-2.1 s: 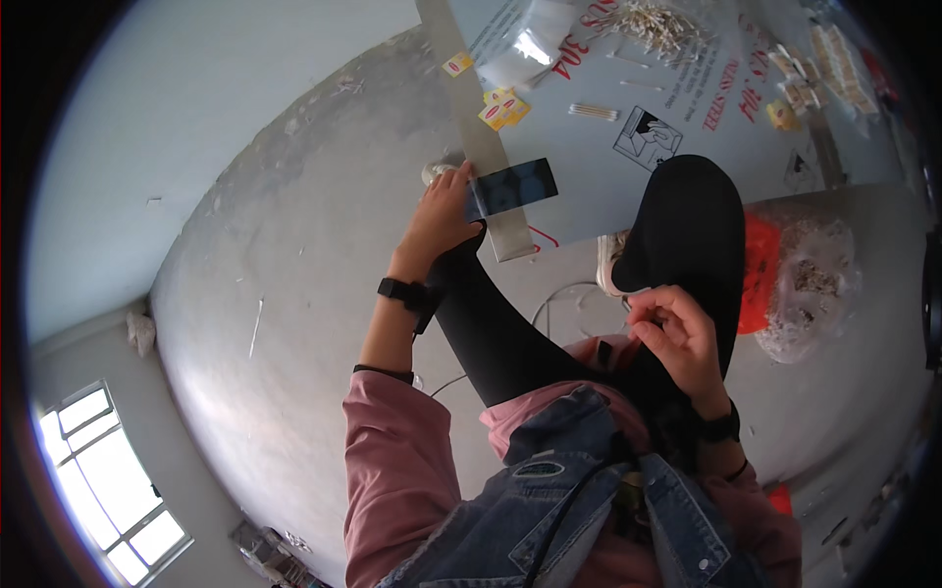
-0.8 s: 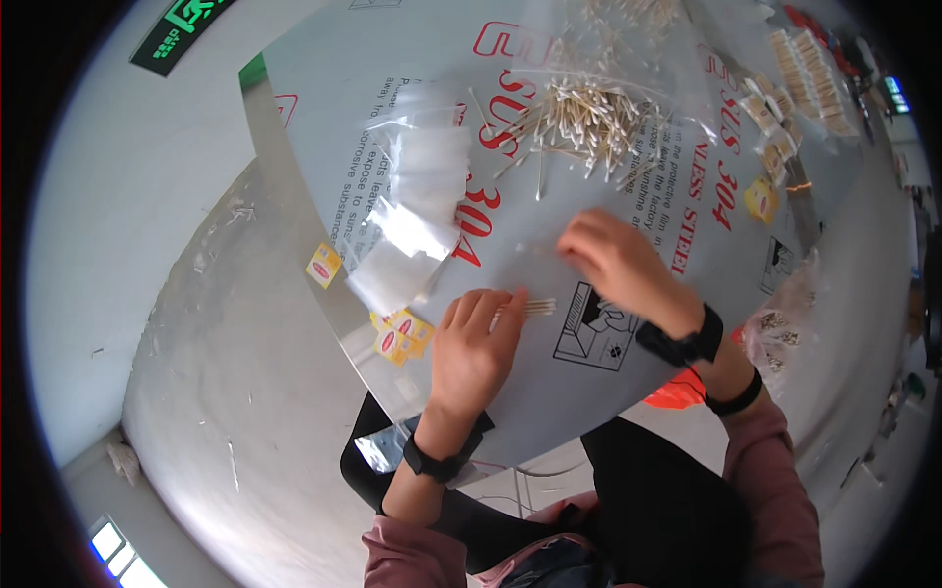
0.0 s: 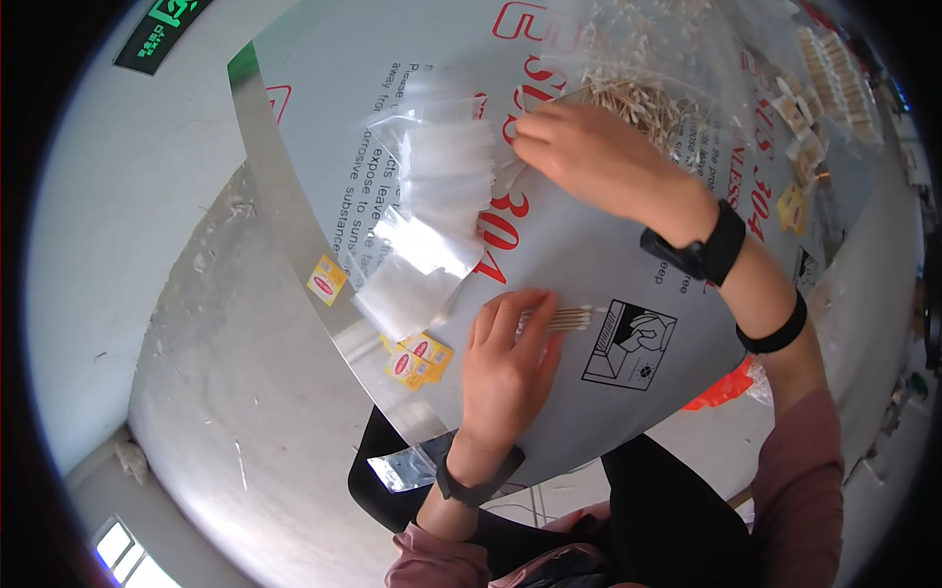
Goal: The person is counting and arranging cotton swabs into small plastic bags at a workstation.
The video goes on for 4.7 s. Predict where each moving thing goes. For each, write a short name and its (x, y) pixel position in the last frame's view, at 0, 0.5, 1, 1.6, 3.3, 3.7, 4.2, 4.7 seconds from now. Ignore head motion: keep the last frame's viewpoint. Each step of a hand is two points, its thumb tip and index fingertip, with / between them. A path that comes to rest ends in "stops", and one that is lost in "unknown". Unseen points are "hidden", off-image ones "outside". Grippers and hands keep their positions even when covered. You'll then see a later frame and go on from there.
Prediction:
bunch of cotton swabs: (564, 318) (568, 323) (568, 323) (568, 323) (583, 338) (571, 336) (570, 348) (570, 348)
left hand: (548, 341)/(553, 300) (551, 342)/(554, 320) (548, 265)/(542, 256) (531, 291)/(538, 284) (638, 370)/(539, 301) (509, 371)/(480, 280) (519, 329)/(502, 312) (514, 332)/(503, 332)
right hand: (548, 163)/(538, 156) (601, 289)/(590, 266) (601, 255)/(602, 241) (593, 233)/(582, 224) (665, 280)/(642, 241) (633, 302)/(585, 260) (607, 286)/(598, 261) (578, 287)/(568, 276)

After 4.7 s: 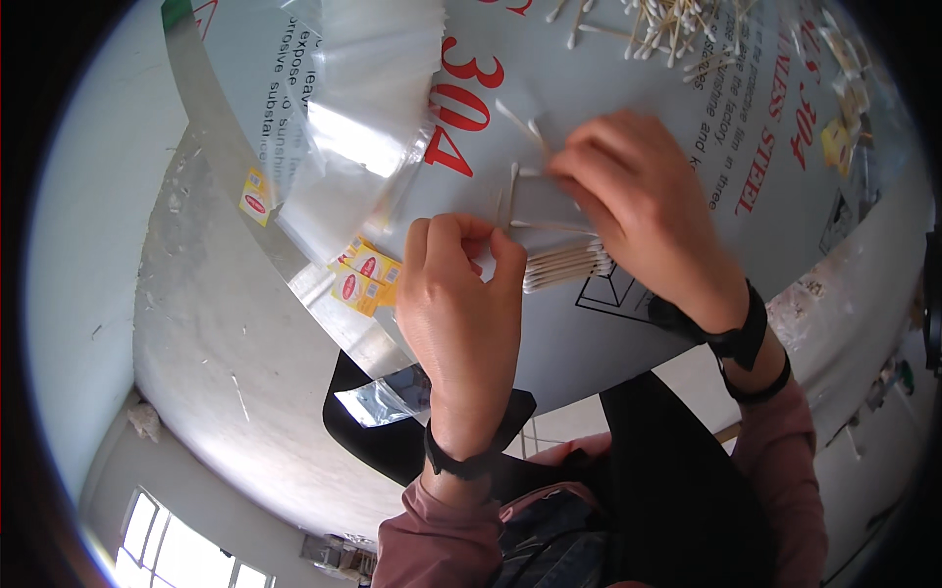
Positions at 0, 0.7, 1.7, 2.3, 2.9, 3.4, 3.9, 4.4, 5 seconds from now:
bunch of cotton swabs: (564, 265) (564, 265) (564, 265) (558, 277) (578, 254) (593, 254) (570, 261) (569, 237) (548, 247)
left hand: (495, 239)/(480, 239) (496, 180)/(506, 150) (489, 191)/(480, 183) (517, 232)/(512, 213) (537, 247)/(544, 212) (630, 323)/(565, 238) (641, 325)/(559, 247) (656, 284)/(554, 194) (445, 315)/(424, 189)
right hand: (580, 184)/(567, 167) (761, 369)/(768, 348) (612, 207)/(617, 206) (589, 247)/(583, 239) (697, 129)/(684, 99) (625, 162)/(623, 153) (643, 221)/(623, 198) (652, 205)/(637, 157) (661, 228)/(575, 138)

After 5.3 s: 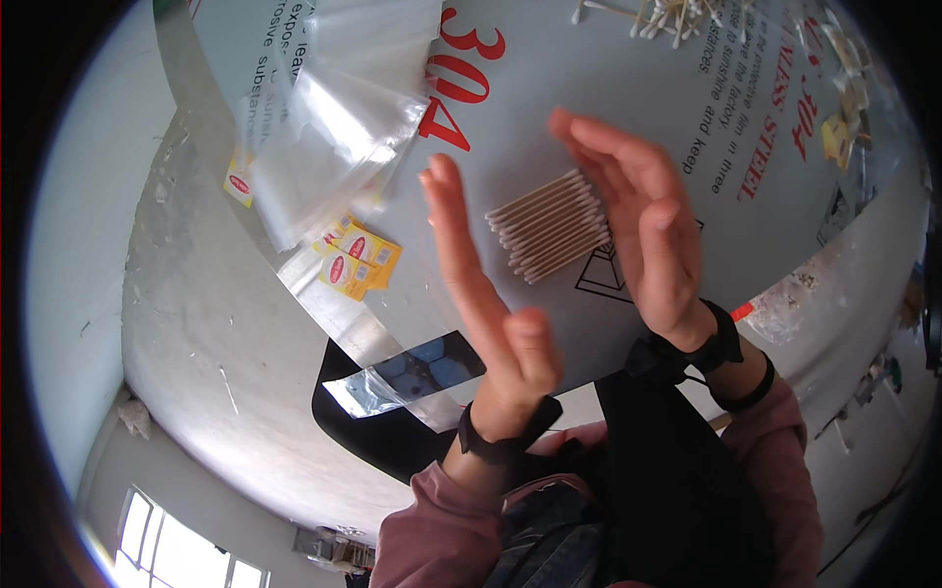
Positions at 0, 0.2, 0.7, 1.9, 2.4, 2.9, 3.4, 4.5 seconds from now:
bunch of cotton swabs: (548, 225) (561, 221) (566, 217) (569, 218) stops
left hand: (556, 317)/(429, 172) (637, 305)/(501, 193) (626, 279)/(521, 192) unknown
right hand: (670, 215)/(577, 122) (717, 197)/(635, 103) (637, 228)/(623, 233) (625, 225)/(602, 218) (624, 222)/(601, 208) (612, 218)/(590, 197) (611, 205)/(590, 187) (665, 119)/(666, 107)

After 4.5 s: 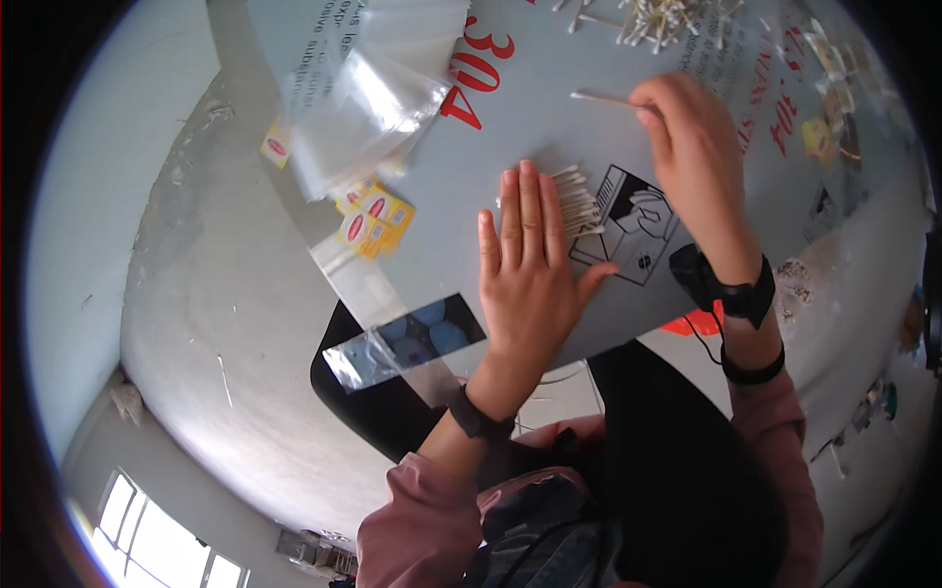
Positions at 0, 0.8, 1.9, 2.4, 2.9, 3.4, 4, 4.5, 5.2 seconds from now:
bunch of cotton swabs: (568, 203) (480, 267) (454, 321) (451, 321) (463, 311) (460, 313) (451, 319) (461, 298) (464, 290)
left hand: (615, 263)/(537, 176) (530, 296)/(447, 254) (385, 346)/(358, 270) (395, 340)/(368, 269) (477, 319)/(385, 280) (370, 337)/(362, 253) (385, 332)/(379, 257) (390, 347)/(369, 269) (322, 340)/(292, 313)
right hand: (646, 114)/(645, 102) (691, 551)/(700, 556) (506, 287)/(498, 241) (457, 275)/(450, 244) (506, 265)/(502, 233) (486, 253)/(478, 217) (455, 254)/(448, 222) (454, 246)/(433, 204) (466, 241)/(434, 204)

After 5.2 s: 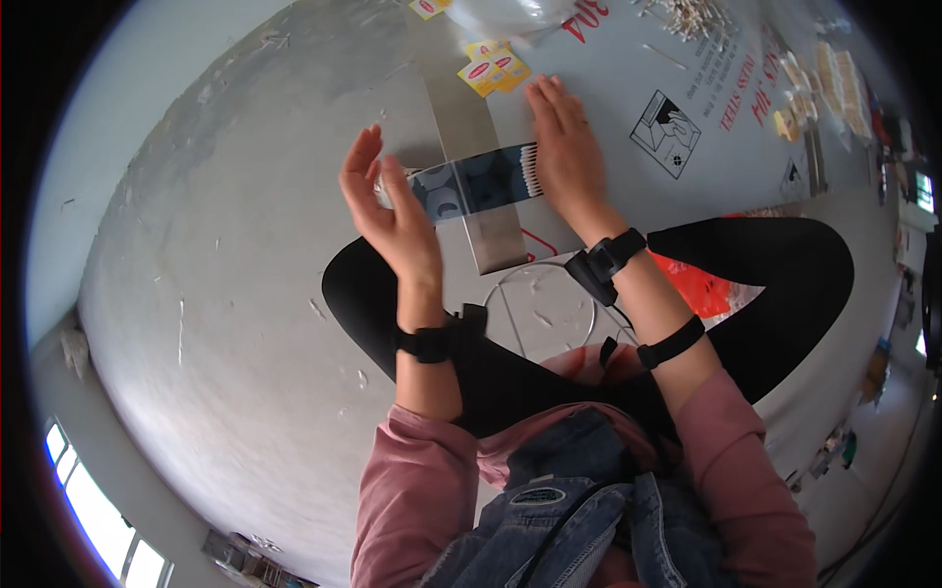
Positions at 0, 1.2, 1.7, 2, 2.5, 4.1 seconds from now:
bunch of cotton swabs: (531, 169) (477, 182) (468, 186) (462, 189) (463, 186) (473, 179)
yellow paper label: (493, 69) (493, 69) (493, 69) (493, 69) (490, 68) (516, 166)
left hand: (402, 154)/(375, 128) (469, 211)/(461, 157) (464, 212)/(460, 156) (465, 212)/(461, 156) (461, 194)/(435, 143) (443, 177)/(427, 153)
right hand: (544, 127)/(533, 86) (483, 138)/(471, 98) unknown

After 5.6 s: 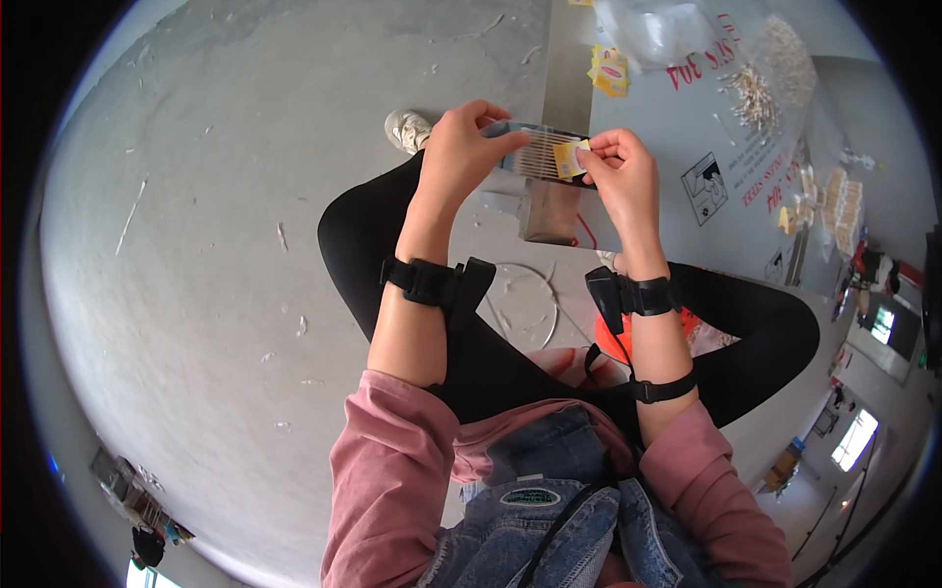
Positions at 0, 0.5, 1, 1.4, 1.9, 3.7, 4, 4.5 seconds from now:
bunch of cotton swabs: (542, 154) (539, 153) (537, 154) (540, 153) (545, 152) (516, 168) stops
small clear plastic bag: (518, 150) (517, 149) (518, 150) (519, 148) (528, 149) (496, 160) stops
yellow paper label: (571, 157) (566, 148) (554, 150) stops
left hand: (524, 139)/(503, 121) (523, 138)/(502, 120) (525, 140)/(505, 122) (525, 139)/(506, 122) (512, 125)/(502, 121) (646, 192)/(669, 163) (677, 180)/(692, 157) (664, 180)/(673, 171)
right hand: (578, 148)/(588, 148) (577, 140)/(585, 139) (563, 147)/(574, 148) (554, 150)/(568, 151) (595, 147)/(600, 137) (719, 138)/(716, 115) (739, 117)/(736, 102) (694, 158)/(695, 138)

